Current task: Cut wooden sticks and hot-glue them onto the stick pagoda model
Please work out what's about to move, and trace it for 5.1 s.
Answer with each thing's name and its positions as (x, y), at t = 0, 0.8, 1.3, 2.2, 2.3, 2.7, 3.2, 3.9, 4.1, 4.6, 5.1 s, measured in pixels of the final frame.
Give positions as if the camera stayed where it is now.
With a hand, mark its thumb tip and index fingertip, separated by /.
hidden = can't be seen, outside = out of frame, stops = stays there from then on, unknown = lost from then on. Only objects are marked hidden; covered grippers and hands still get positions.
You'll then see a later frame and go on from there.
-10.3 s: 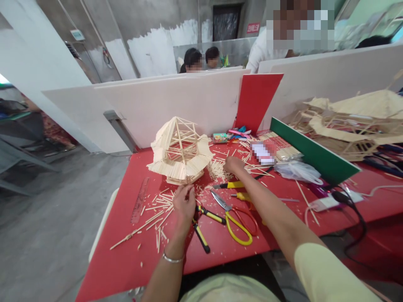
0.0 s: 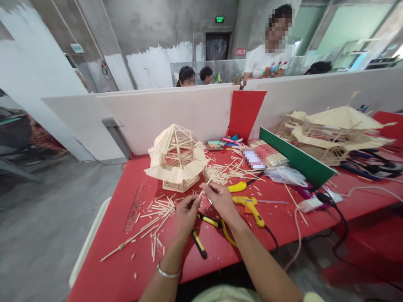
thin wooden stick: (204, 189) (203, 185) (205, 187) (204, 185) (204, 185) (205, 186) (204, 185) (205, 188) (203, 189) (201, 182) (200, 181)
right hand: (204, 184)/(203, 192) (199, 192)/(198, 197) (204, 186)/(201, 189) (202, 186)/(201, 193) (203, 186)/(201, 193) (202, 187)/(200, 192) (201, 187)/(198, 191) (209, 178)/(208, 186) (205, 182)/(202, 186) (196, 188)/(198, 192) (195, 187)/(196, 191)

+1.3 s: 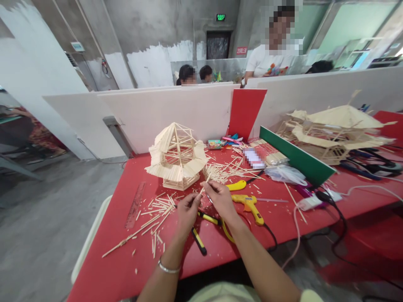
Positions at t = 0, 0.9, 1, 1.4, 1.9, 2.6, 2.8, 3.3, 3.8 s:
left hand: (201, 197)/(202, 201) (199, 197)/(201, 201) (199, 197)/(202, 200) (199, 197)/(202, 198) (198, 197)/(201, 199) (200, 197)/(203, 198) (199, 196)/(202, 197) (196, 196)/(198, 192) (196, 196)/(198, 194)
right hand: (204, 184)/(201, 187) (202, 184)/(201, 191) (203, 185)/(201, 192) (202, 185)/(200, 190) (201, 185)/(198, 190) (209, 176)/(208, 184) (205, 180)/(201, 184) (196, 186)/(198, 190) (195, 185)/(196, 189)

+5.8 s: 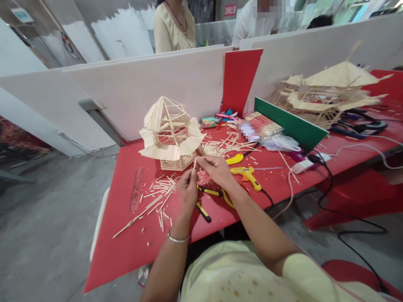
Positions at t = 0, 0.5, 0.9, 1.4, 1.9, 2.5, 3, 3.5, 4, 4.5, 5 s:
thin wooden stick: (195, 166) (199, 153) (175, 134) (164, 122) (163, 122) stops
right hand: (198, 161)/(194, 165) (197, 149)/(195, 153) (175, 142)/(179, 149) (171, 116)/(169, 114) (165, 108)/(168, 109) (164, 108)/(167, 110) (158, 107)/(166, 109) (158, 108)/(165, 108) (160, 109)/(165, 109) stops

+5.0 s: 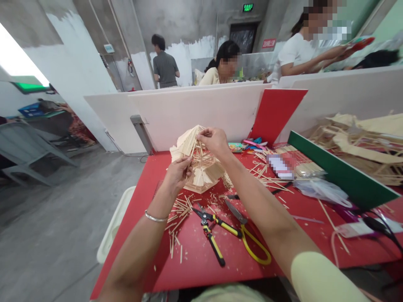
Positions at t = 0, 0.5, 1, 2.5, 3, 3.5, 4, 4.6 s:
thin wooden stick: (193, 148) (193, 148) (192, 149) (204, 167) (220, 193) (200, 195) (216, 194) (226, 200)
black and yellow snips: (211, 227) (211, 227) (211, 227) (211, 227) (215, 232) (224, 227) (228, 234) (226, 229)
left hand: (195, 158)/(191, 158) (194, 157)/(192, 157) (193, 158)/(191, 159) (199, 190)/(198, 186) (216, 209)/(214, 206) (194, 213)/(193, 209) (208, 211)/(207, 208) (214, 214)/(218, 216)
right hand: (197, 136)/(199, 137) (196, 136)/(199, 137) (196, 136)/(198, 137) (234, 193)/(231, 186) (215, 255)/(220, 221) (240, 235)/(222, 244) (242, 262)/(229, 223) (237, 251)/(228, 218)

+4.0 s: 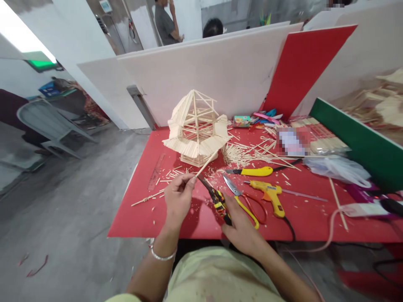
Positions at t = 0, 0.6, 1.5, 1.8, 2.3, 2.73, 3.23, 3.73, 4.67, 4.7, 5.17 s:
thin wooden stick: (206, 164) (216, 170) (212, 179) (212, 179) (216, 175) (213, 172) (215, 169) (212, 176) (197, 183) (196, 181) (187, 173)
black and yellow snips: (217, 201) (216, 198) (216, 202) (217, 203) (219, 203) (217, 202) (214, 195) (216, 201) (209, 205) (208, 205) (204, 208)
left hand: (195, 179)/(196, 177) (202, 183)/(205, 185) (199, 192)/(200, 195) (199, 193)/(199, 195) (202, 184)/(199, 193) (201, 182)/(201, 188) (199, 182)/(202, 186) (200, 189)/(198, 192) (198, 183)/(198, 185) (197, 183)/(198, 180) (190, 175)/(187, 164)
right hand: (227, 225)/(220, 193) (224, 216)/(220, 188) (229, 219)/(223, 190) (227, 217)/(222, 190) (226, 224)/(218, 193) (224, 224)/(216, 193) (221, 214)/(219, 187) (224, 216)/(219, 189) unknown

